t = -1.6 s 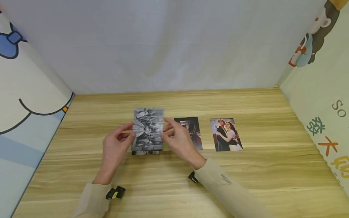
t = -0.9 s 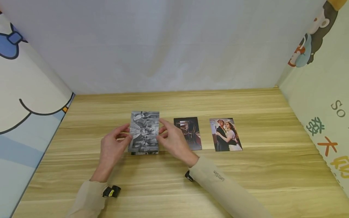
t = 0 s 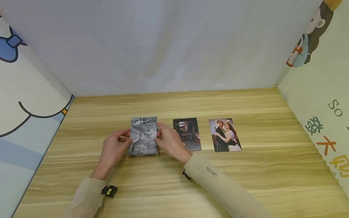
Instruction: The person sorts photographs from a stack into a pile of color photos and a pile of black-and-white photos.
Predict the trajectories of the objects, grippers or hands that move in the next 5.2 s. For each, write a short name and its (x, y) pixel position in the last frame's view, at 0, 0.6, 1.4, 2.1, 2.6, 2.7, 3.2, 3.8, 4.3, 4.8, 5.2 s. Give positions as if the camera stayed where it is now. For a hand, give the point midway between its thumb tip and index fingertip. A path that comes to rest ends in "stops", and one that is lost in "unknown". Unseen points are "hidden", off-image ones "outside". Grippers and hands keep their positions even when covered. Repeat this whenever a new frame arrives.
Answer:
left hand: (131, 133) (132, 134) (133, 136) (134, 136) (134, 134) (134, 133) (137, 131) (147, 127) (159, 128) (169, 130) (174, 131)
right hand: (155, 130) (155, 130) (156, 131) (156, 132) (156, 130) (156, 130) (161, 128) (174, 125) (183, 127) (193, 127) (195, 128)

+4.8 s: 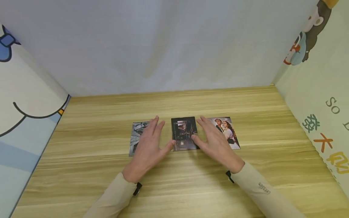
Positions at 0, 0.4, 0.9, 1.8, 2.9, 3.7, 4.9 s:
left hand: (167, 130) (173, 130) (175, 131) (175, 131) (177, 132) (175, 131) (171, 133)

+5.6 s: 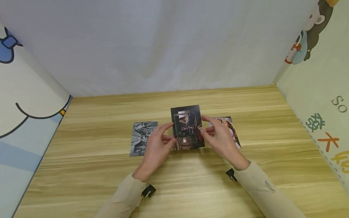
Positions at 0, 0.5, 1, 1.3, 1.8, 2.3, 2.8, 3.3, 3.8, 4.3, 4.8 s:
dark color photo with red tones: (188, 128) (190, 126) (196, 126) (202, 125) (211, 124) (218, 125) (224, 125) (226, 127) (226, 129) stops
left hand: (172, 131) (174, 130) (180, 129) (185, 128) (194, 126) (201, 127) (206, 128) (208, 128) (208, 130) stops
right hand: (198, 123) (201, 123) (208, 123) (212, 122) (220, 120) (226, 120) (231, 121) (232, 122) (233, 124) (232, 125) (230, 126)

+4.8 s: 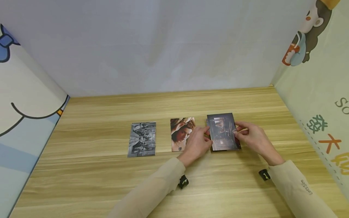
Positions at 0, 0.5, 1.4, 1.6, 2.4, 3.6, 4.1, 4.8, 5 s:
left hand: (205, 133) (205, 134) (205, 134) (205, 135) (205, 138) (198, 127) (186, 127) (177, 128) (176, 128)
right hand: (229, 127) (228, 128) (227, 129) (227, 129) (227, 130) (224, 123) (216, 124) (203, 126) (201, 126)

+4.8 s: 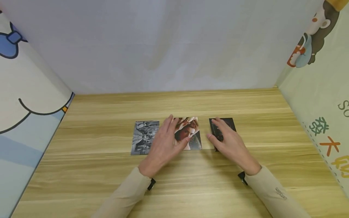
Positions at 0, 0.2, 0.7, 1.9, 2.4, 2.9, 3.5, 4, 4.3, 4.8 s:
right hand: (206, 126) (204, 125) (203, 130) (196, 132) (195, 133) (194, 134) (195, 133) (196, 132) (196, 131) (199, 130)

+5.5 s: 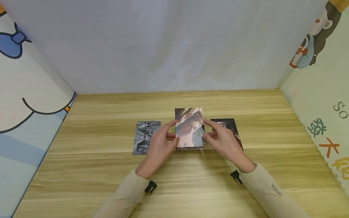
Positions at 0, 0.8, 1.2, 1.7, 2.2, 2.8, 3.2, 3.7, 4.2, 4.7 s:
color portrait photo of a woman: (189, 127) (194, 124) (200, 124) (206, 124) (214, 123) (221, 124) (224, 125) (226, 127) (227, 128) (228, 129)
left hand: (176, 128) (178, 127) (183, 126) (189, 127) (197, 126) (203, 127) (206, 128) (208, 129) (210, 131) (212, 131)
right hand: (199, 127) (205, 125) (211, 125) (217, 125) (224, 124) (231, 124) (233, 125) (234, 126) stops

